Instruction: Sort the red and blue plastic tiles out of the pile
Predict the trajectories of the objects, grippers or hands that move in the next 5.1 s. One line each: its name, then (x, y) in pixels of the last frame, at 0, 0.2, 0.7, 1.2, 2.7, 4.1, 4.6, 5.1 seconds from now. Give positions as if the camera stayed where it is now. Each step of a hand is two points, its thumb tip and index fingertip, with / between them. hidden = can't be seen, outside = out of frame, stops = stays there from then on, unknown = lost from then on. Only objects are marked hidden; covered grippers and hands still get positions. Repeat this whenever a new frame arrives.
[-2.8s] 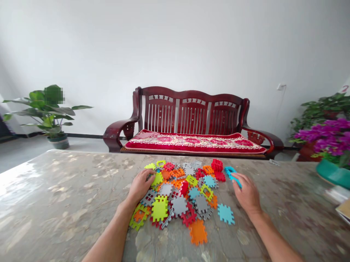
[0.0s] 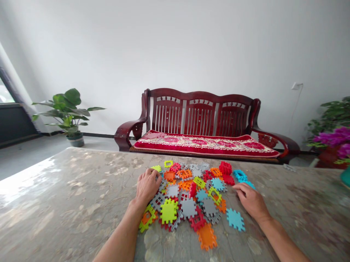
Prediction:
lime green frame tile: (156, 169) (156, 169) hidden hidden (132, 186) stops
lime green solid tile: (165, 176) (165, 176) (165, 176) (165, 176) (165, 176) (165, 176) (165, 176) (157, 180)
left hand: (160, 176)/(159, 177) (160, 175)/(160, 176) (157, 173)/(158, 181) (149, 171)/(149, 173) (157, 182)/(162, 181) (153, 168)/(154, 166) (156, 184)/(161, 173) (161, 182)/(158, 174)

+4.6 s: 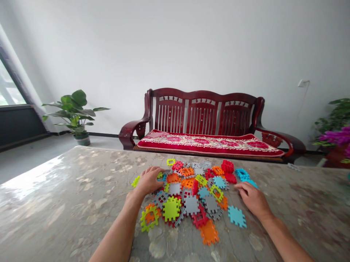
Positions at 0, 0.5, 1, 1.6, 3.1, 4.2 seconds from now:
blue window tile: hidden hidden hidden hidden (198, 180) (243, 172)
lime green solid tile: (160, 175) (160, 176) (159, 175) (159, 174) (194, 185) (154, 168)
left hand: (159, 181)/(164, 171) (164, 180)/(161, 171) (161, 171)/(161, 174) (160, 177)/(160, 167) (195, 179)/(192, 177) (152, 167)/(147, 166)
right hand: (240, 189)/(235, 188) (240, 188)/(234, 188) (240, 188)/(234, 188) (240, 188)/(234, 188) (198, 189)/(197, 169) (243, 176)/(242, 167)

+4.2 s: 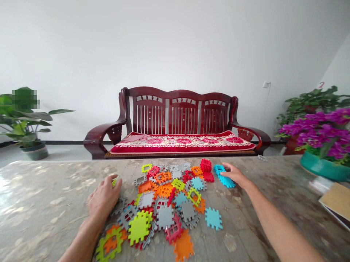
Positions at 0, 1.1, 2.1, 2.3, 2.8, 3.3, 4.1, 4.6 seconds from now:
lime green solid tile: (115, 181) (117, 182) (118, 181) (118, 181) (119, 181) (120, 181) (124, 186) (113, 194)
pile of colorful plastic tiles: (163, 202) (162, 205) (160, 205) (159, 207) (159, 207) (160, 207) (155, 213) (158, 215)
left hand: (120, 177)/(116, 176) (121, 180)/(120, 177) (121, 180)/(121, 177) (121, 180)/(121, 177) (122, 180)/(122, 177) (124, 179)/(124, 175) (120, 174)/(123, 171) (151, 236)/(155, 191)
right hand: (221, 173)/(220, 164) (198, 195)/(191, 189) (183, 190)/(180, 183) (185, 186)/(178, 182) (177, 177)/(176, 174) (180, 170)/(178, 167) (180, 212)/(180, 191) (186, 233)/(186, 190)

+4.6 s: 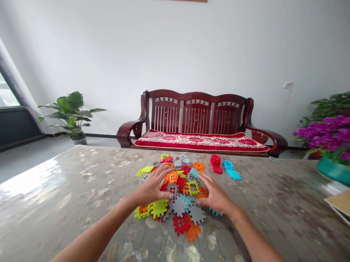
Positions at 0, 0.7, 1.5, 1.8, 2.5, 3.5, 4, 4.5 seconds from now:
pile of colorful plastic tiles: (176, 189) (175, 185) (177, 182) (175, 182) stops
left hand: (173, 197)/(175, 170) (184, 223)/(188, 199) (177, 165)/(179, 162) (169, 164)/(167, 158) (145, 172)/(144, 168) (145, 172)/(142, 166) (144, 172)/(141, 166) (144, 168)/(143, 168)
right hand: (197, 203)/(198, 176) (191, 200)/(190, 193) (208, 179)/(204, 177) (218, 178)/(214, 178) (218, 176)/(214, 178) (218, 177)/(214, 179) (213, 182)/(212, 181) (221, 219)/(213, 200)

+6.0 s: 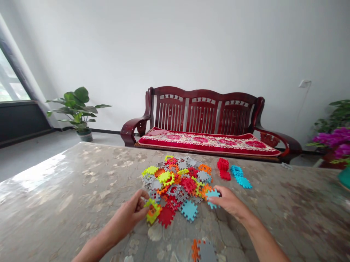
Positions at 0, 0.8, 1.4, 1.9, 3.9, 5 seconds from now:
pale blue solid tile: (213, 198) (195, 174) stops
lime green arch frame tile: (153, 210) (158, 211) (158, 211) (158, 211) (160, 203) (160, 183)
stack of gray and orange tiles: (205, 252) (205, 252) (207, 239) (206, 204) hidden hidden
left hand: (149, 208)/(148, 204) outside/(198, 241) (203, 261)/(203, 237) (195, 226)/(198, 213) (159, 210)/(156, 191) (165, 177)/(157, 172)
right hand: (209, 200)/(211, 198) (208, 227)/(205, 218) (212, 247)/(205, 233) (203, 209)/(199, 201) (219, 185)/(215, 182) (218, 185)/(215, 183)

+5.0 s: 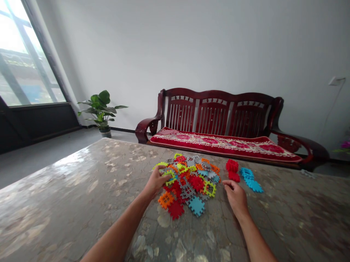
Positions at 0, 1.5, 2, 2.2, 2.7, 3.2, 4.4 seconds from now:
orange window tile: (166, 199) (163, 197) (161, 188) (166, 173) (178, 166) (178, 166) hidden
left hand: (174, 172)/(167, 167) (160, 211)/(165, 192) (162, 197)/(161, 186) (170, 180)/(167, 172) (182, 189)/(186, 175) (182, 199)/(194, 195) (179, 168)/(186, 157)

